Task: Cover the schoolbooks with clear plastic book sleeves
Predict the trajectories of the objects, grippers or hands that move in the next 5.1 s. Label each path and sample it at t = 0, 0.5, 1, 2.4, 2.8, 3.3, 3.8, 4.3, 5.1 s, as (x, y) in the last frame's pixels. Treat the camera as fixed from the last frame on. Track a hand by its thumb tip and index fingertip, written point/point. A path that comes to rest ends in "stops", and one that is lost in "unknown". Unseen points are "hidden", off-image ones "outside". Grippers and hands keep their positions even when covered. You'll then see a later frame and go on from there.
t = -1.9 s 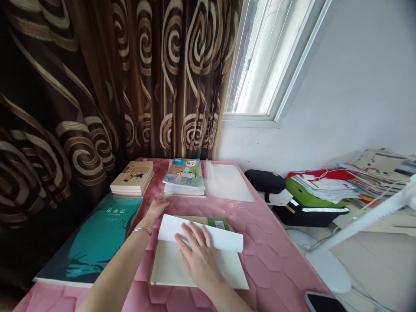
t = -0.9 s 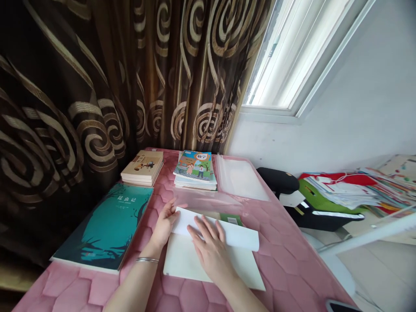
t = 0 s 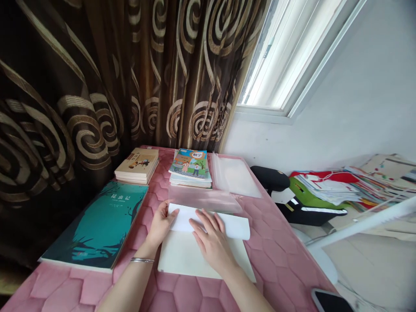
clear plastic book sleeve: (205, 201) (202, 197) (204, 197) (204, 196) stops
left hand: (179, 209)/(174, 201) (177, 206)/(172, 200) (179, 208)/(173, 196) (178, 207)/(171, 197) (178, 207)/(171, 196) stops
right hand: (197, 230)/(189, 221) (231, 211)/(238, 209) (235, 211)/(234, 213) (246, 211)/(248, 215) (240, 212)/(240, 218) (240, 213)/(248, 223) (239, 212)/(242, 217) (239, 212)/(239, 219) (236, 211)/(242, 224)

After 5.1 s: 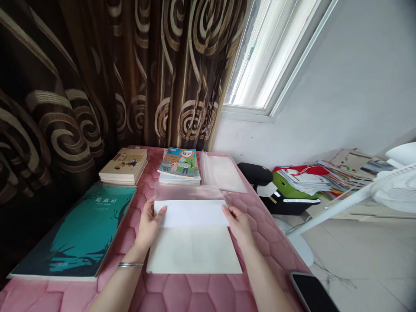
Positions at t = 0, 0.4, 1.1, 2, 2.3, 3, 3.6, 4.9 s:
clear plastic book sleeve: (190, 192) (190, 190) (192, 198) (191, 199) stops
left hand: (165, 206)/(158, 195) (165, 206)/(158, 196) (159, 205)/(155, 212) (158, 208)/(157, 215) stops
right hand: (223, 207)/(229, 219) (223, 209)/(223, 214) (223, 208)/(222, 216) (224, 209)/(222, 213) (222, 209)/(221, 215) (221, 209)/(225, 222) stops

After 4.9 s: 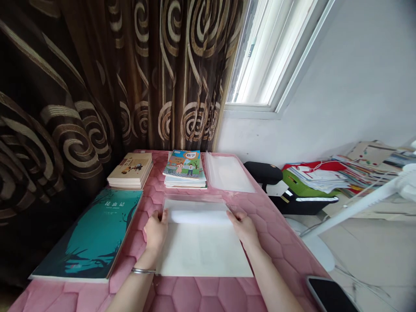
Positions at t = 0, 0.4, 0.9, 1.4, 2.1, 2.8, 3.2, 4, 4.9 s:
clear plastic book sleeve: (196, 203) (198, 190) (198, 189) (198, 187) stops
left hand: (165, 211)/(164, 220) (168, 207)/(167, 210) (168, 207)/(163, 210) (169, 208)/(164, 201) (171, 209)/(165, 203) (171, 209)/(165, 205) stops
right hand: (228, 212)/(231, 222) (231, 208)/(232, 211) (231, 208)/(235, 211) (231, 209)/(229, 204) (231, 208)/(232, 213) stops

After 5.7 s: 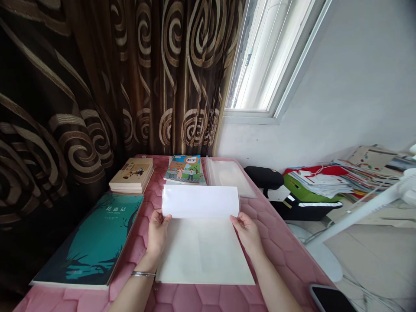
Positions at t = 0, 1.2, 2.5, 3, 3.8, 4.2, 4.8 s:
open schoolbook with white pages: (202, 233) (201, 233) (201, 234) (201, 258) (201, 254) (199, 253) (200, 250)
clear plastic book sleeve: (200, 190) (200, 190) (200, 191) (199, 206) (197, 203) stops
left hand: (172, 213)/(167, 211) (172, 214)/(167, 212) (202, 291)/(206, 269) (212, 308)/(219, 289) (209, 247)/(203, 224) (206, 226)/(202, 210) (200, 216)/(196, 201)
right hand: (231, 216)/(232, 221) (232, 217)/(232, 218) (233, 213)/(229, 214) (227, 215)/(232, 227) (226, 216)/(221, 213) (227, 216)/(222, 213) (224, 213)/(221, 208)

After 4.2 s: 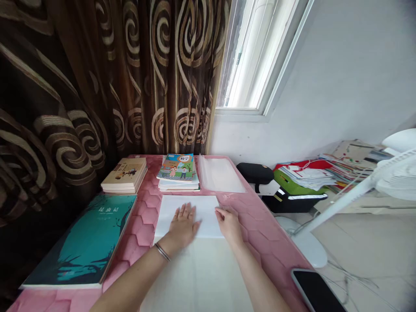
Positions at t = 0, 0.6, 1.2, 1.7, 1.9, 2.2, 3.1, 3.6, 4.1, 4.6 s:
left hand: (198, 222)/(195, 207) (192, 213)/(189, 199) (184, 208)/(180, 196) (168, 208)/(164, 199) (172, 227)/(172, 215) stops
right hand: (218, 212)/(214, 209) (215, 209)/(213, 204) (195, 206)/(204, 197) (203, 207)/(212, 199) (203, 209)/(212, 200) (188, 208)/(194, 204) (160, 207)/(165, 205) (160, 200)/(166, 200) (162, 214)/(166, 203) (175, 207)/(179, 197)

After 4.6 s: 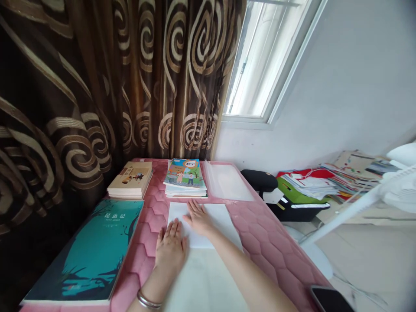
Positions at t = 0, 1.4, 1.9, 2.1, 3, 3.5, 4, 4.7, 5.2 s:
left hand: (183, 237)/(180, 223) (237, 238)/(231, 223) (237, 238)/(231, 224) (237, 239)/(230, 224) (198, 218)/(194, 205) (190, 219)/(189, 205) (185, 214)/(177, 202) (215, 286)/(216, 262) unknown
right hand: (183, 215)/(186, 203) (226, 213)/(227, 205) (225, 208)/(228, 205) (229, 222)/(229, 209) (225, 206)/(228, 206) (187, 212)/(188, 202) (216, 213)/(220, 205) (214, 214)/(220, 205) (210, 205)/(212, 200)

